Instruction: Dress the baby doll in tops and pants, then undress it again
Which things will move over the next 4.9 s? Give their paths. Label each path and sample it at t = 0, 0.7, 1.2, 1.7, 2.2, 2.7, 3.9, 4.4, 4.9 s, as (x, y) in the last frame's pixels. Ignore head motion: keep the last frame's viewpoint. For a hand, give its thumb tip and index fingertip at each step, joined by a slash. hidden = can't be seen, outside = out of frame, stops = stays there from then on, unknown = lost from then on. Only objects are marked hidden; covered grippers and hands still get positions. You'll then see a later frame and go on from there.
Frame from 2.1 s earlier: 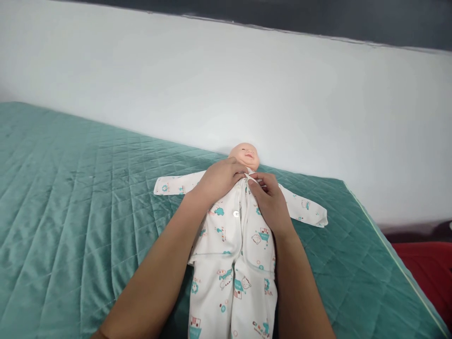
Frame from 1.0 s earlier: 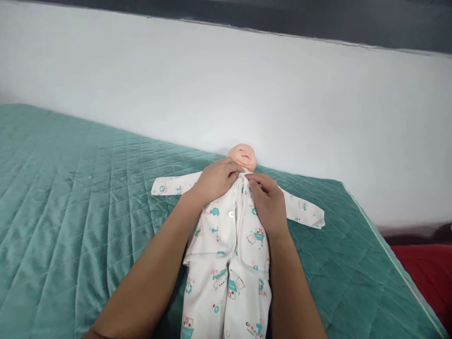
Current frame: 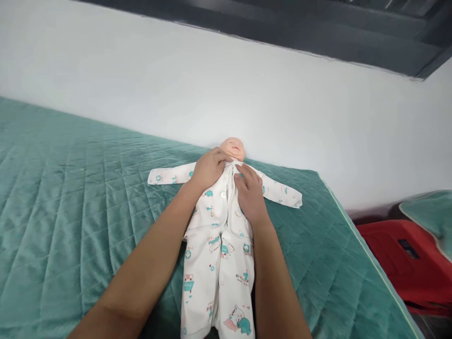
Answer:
left hand: (221, 161)/(233, 162) (236, 159)/(237, 162) (232, 160)/(234, 163) (228, 156)/(234, 156) (226, 176)/(228, 176) (229, 172)/(229, 175) (233, 175)/(234, 175) (230, 177)/(230, 168) (228, 177)/(233, 177)
right hand: (237, 175)/(233, 166) (235, 171)/(233, 168) (235, 172)/(234, 167) (237, 172)/(235, 164) (230, 184)/(237, 184) (235, 179)/(236, 181) (229, 185)/(232, 178) stops

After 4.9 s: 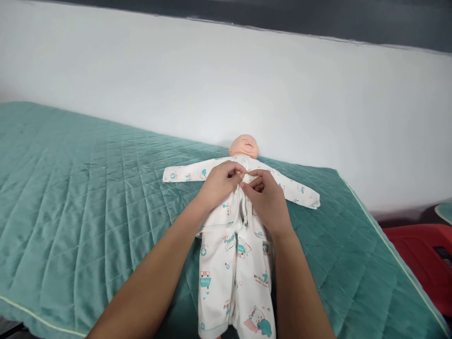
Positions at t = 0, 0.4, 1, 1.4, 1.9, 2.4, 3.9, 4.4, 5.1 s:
white printed baby top: (238, 193) (239, 192) (239, 192) (239, 192) (238, 192) (238, 193) (245, 198) stops
left hand: (242, 175)/(247, 175) (243, 175)/(247, 177) (242, 180)/(243, 178) (240, 176)/(245, 174) (239, 172)/(243, 171) (241, 172)/(242, 173) (247, 193)/(242, 196) (250, 192)/(247, 195) (247, 192)/(243, 194)
right hand: (242, 183)/(247, 175) (253, 177)/(250, 180) (249, 180)/(247, 181) (251, 178)/(248, 179) (249, 182)/(242, 181) (250, 179)/(246, 186) (251, 189)/(255, 198) (252, 187)/(253, 195) (249, 185)/(251, 198)

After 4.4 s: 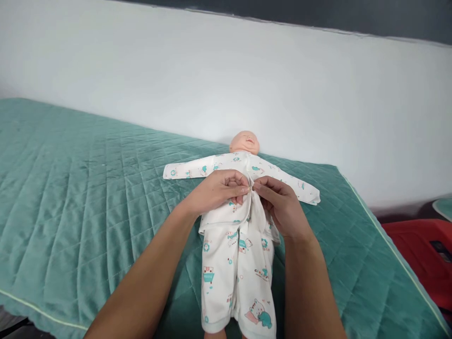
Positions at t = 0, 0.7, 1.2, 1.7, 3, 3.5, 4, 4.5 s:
left hand: (253, 188)/(249, 192) (249, 188)/(245, 191) (248, 190)/(243, 192) (249, 192)/(243, 193) (243, 198)/(248, 189) (245, 194)/(239, 203) (238, 171)/(241, 171) (242, 172)/(250, 166)
right hand: (254, 183)/(255, 192) (251, 182)/(253, 195) (251, 182)/(252, 193) (252, 181)/(252, 191) (254, 178)/(256, 192) (258, 174)/(259, 185) (267, 172)/(265, 177) (252, 180)/(250, 169)

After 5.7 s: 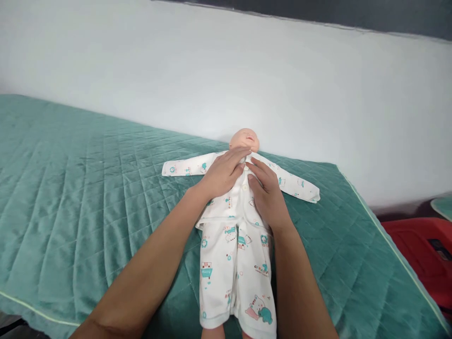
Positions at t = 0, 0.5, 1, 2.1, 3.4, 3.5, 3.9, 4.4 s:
left hand: (243, 164)/(254, 153) (240, 163)/(249, 151) (242, 163)/(254, 157) (232, 233)/(240, 221) (178, 333)/(188, 320) outside/(201, 334) (236, 309)/(240, 300) outside
right hand: (251, 176)/(244, 163) (250, 168)/(250, 154) (250, 159)/(246, 150) (247, 223)/(263, 191) outside outside/(256, 338) (262, 327)/(263, 311) outside

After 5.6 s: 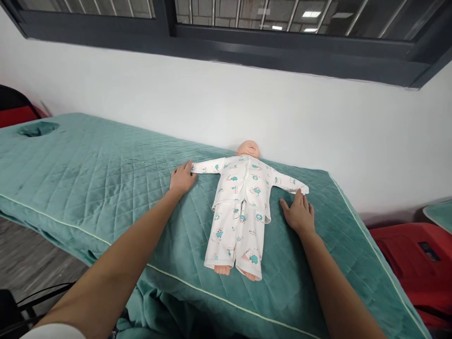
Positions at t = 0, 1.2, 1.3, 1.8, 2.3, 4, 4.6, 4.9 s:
left hand: (193, 172)/(192, 160) (189, 186)/(190, 176) (195, 193)/(197, 181) (205, 208)/(216, 202) (221, 173)/(227, 179) (229, 167)/(235, 168) (200, 162)/(203, 160) (193, 164)/(193, 161)
right hand: (282, 198)/(300, 189) (283, 211)/(293, 203) (279, 218)/(288, 207) (260, 224)/(259, 210) (267, 183)/(265, 186) (274, 183)/(267, 179) (312, 188)/(307, 182) (312, 191)/(320, 185)

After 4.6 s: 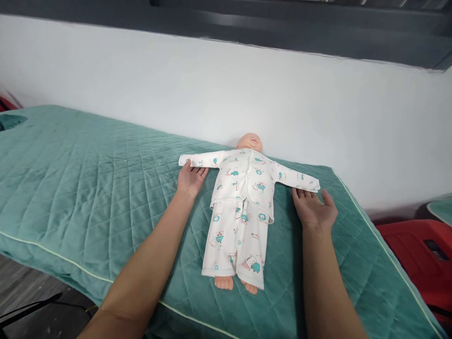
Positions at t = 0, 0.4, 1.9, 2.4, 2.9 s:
left hand: (192, 159)/(195, 157) (183, 161)/(183, 159) unknown
right hand: (319, 188)/(314, 181) (320, 191)/(328, 184) (304, 264)/(298, 250) (297, 272)/(292, 256) unknown

